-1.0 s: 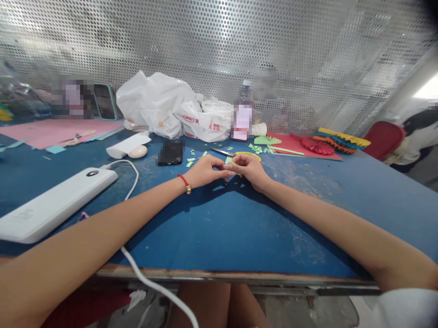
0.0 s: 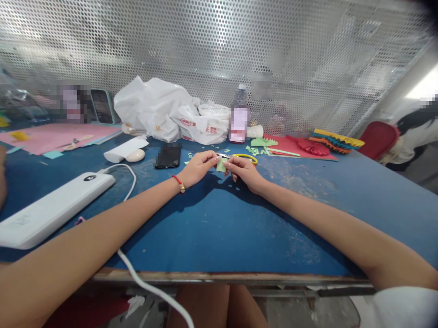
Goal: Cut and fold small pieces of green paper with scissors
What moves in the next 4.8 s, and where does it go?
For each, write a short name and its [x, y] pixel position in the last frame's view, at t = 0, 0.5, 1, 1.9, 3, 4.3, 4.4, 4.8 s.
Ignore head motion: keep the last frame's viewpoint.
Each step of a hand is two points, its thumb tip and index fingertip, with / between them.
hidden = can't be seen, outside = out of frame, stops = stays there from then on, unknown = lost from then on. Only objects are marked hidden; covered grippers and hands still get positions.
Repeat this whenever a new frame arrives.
left hand: [222, 157]/[216, 167] [225, 161]/[220, 171] [225, 162]/[221, 173] [225, 163]/[220, 172] [226, 165]/[219, 172] stops
right hand: [223, 163]/[227, 170] [225, 161]/[228, 167] [224, 161]/[228, 165] [225, 161]/[229, 166] [221, 172]/[231, 170] [224, 163]/[228, 173] [225, 161]/[228, 172] [226, 159]/[227, 174]

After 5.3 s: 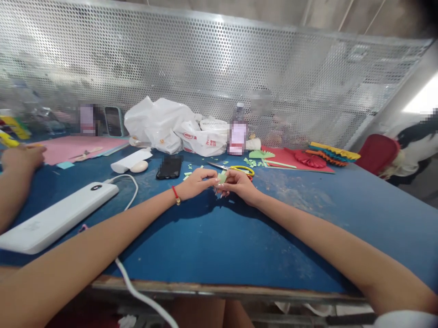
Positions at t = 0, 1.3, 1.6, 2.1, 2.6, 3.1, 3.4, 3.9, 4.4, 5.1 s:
small folded green paper piece: [222, 179] [205, 170] [217, 185] [214, 183] [215, 188] [214, 184] [207, 174] [218, 178] stops
left hand: [220, 179]/[213, 188] [212, 163]/[205, 176] [222, 175]/[215, 186] [217, 168]/[216, 176] [223, 178]/[215, 186] [221, 174]/[213, 182] [213, 164]/[203, 173] [221, 173]/[214, 182] [221, 177]/[213, 183] [214, 174]/[215, 176]
right hand: [217, 187]/[223, 183] [216, 197]/[219, 197] [220, 188]/[221, 180] [217, 183]/[219, 185] [218, 184]/[221, 186] [216, 190]/[221, 191] [217, 185]/[218, 188] [218, 181]/[222, 186] stops

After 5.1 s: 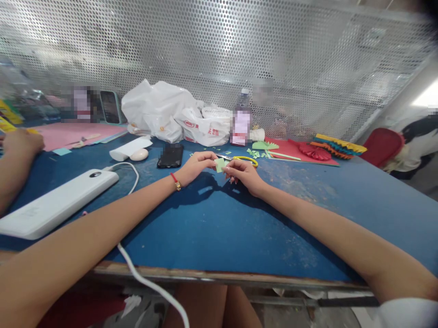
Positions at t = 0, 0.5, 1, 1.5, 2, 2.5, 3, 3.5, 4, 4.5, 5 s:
small folded green paper piece: [220, 165] [221, 173] [208, 200] [208, 242] [211, 242] [215, 249] [215, 253] [212, 248] [212, 248] [215, 243] [217, 239]
left hand: [217, 163]/[217, 166] [221, 170]/[220, 171] [213, 151]/[214, 159] [219, 204]/[235, 188] [209, 234]/[242, 192] [210, 245]/[247, 196] [211, 247]/[246, 196] [204, 250]/[247, 194] [203, 247]/[245, 195] [202, 230]/[219, 193] [199, 268]/[220, 240]
right hand: [223, 169]/[227, 173] [222, 168]/[226, 170] [214, 201]/[214, 206] [214, 243]/[216, 245] [216, 241]/[213, 243] [220, 247]/[217, 252] [215, 243]/[214, 246] [212, 244]/[214, 243] [212, 243]/[213, 241] [217, 235]/[213, 236] [220, 226]/[211, 234]

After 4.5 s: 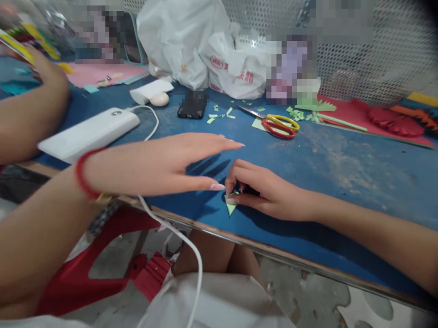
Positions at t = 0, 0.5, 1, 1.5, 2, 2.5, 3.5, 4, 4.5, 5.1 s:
small folded green paper piece: [231, 205] [233, 201] [233, 196] [232, 195] [230, 196] [227, 195] [224, 199] stops
left hand: [218, 189]/[243, 151] [211, 224]/[236, 203] [212, 253]/[242, 209] [213, 249]/[239, 204] [211, 251]/[237, 204] [210, 232]/[223, 194] [210, 238]/[220, 211] [203, 229]/[219, 210] [201, 231]/[218, 211] [203, 272]/[225, 209]
right hand: [234, 198]/[230, 198] [238, 189]/[227, 196] [238, 187]/[227, 195] [238, 187]/[228, 194] [230, 193]/[235, 193] [231, 190]/[235, 194] [227, 201]/[229, 202] [224, 197]/[229, 197] stops

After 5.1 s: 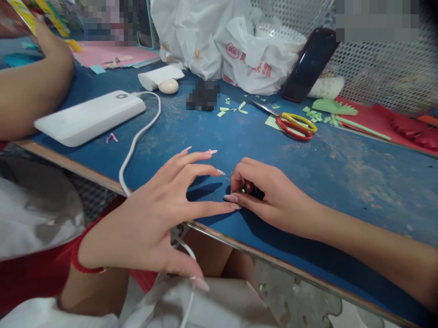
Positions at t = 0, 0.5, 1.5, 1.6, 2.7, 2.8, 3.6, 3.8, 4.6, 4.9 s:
left hand: [203, 281]/[233, 211] [202, 284]/[238, 211] [205, 258]/[237, 214] [204, 262]/[237, 213] [207, 246]/[221, 200] [208, 242]/[222, 200] [210, 228]/[221, 203] [210, 229]/[220, 203] [219, 239]/[233, 193] [220, 257]/[234, 197]
right hand: [233, 196]/[236, 196] [234, 195]/[238, 197] [231, 191]/[230, 181] [233, 190]/[229, 181] [237, 202]/[233, 203] [240, 199]/[233, 203] [244, 191]/[233, 203] [242, 198]/[232, 204] [243, 205]/[244, 213] [242, 204]/[242, 212]

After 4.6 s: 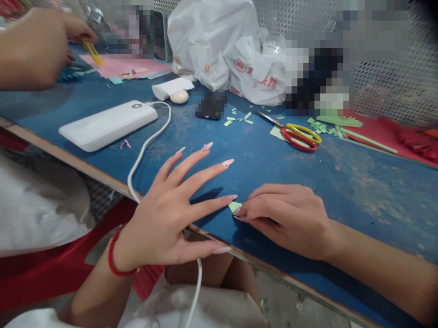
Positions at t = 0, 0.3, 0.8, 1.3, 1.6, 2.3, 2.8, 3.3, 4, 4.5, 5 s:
small folded green paper piece: [235, 208] [236, 208] [236, 209] [238, 212] [239, 212] [243, 192] [212, 196] [265, 167] [293, 132] [300, 129] [291, 126]
left hand: [224, 247]/[238, 201] [224, 266]/[239, 205] [222, 260]/[239, 205] [214, 255]/[239, 206] [214, 250]/[240, 206] [214, 229]/[245, 181] [224, 186]/[225, 176] [278, 170]/[262, 163] [301, 143]/[307, 104] [306, 131]/[285, 133] [296, 128]/[278, 135]
right hand: [248, 214]/[249, 222] [247, 213]/[247, 221] [246, 212]/[248, 221] [253, 211]/[256, 212] [255, 220]/[253, 219] [254, 207]/[251, 198] [246, 196]/[245, 183] [281, 149]/[275, 153] [298, 133]/[295, 122] [303, 130]/[310, 118] [305, 125]/[311, 113]

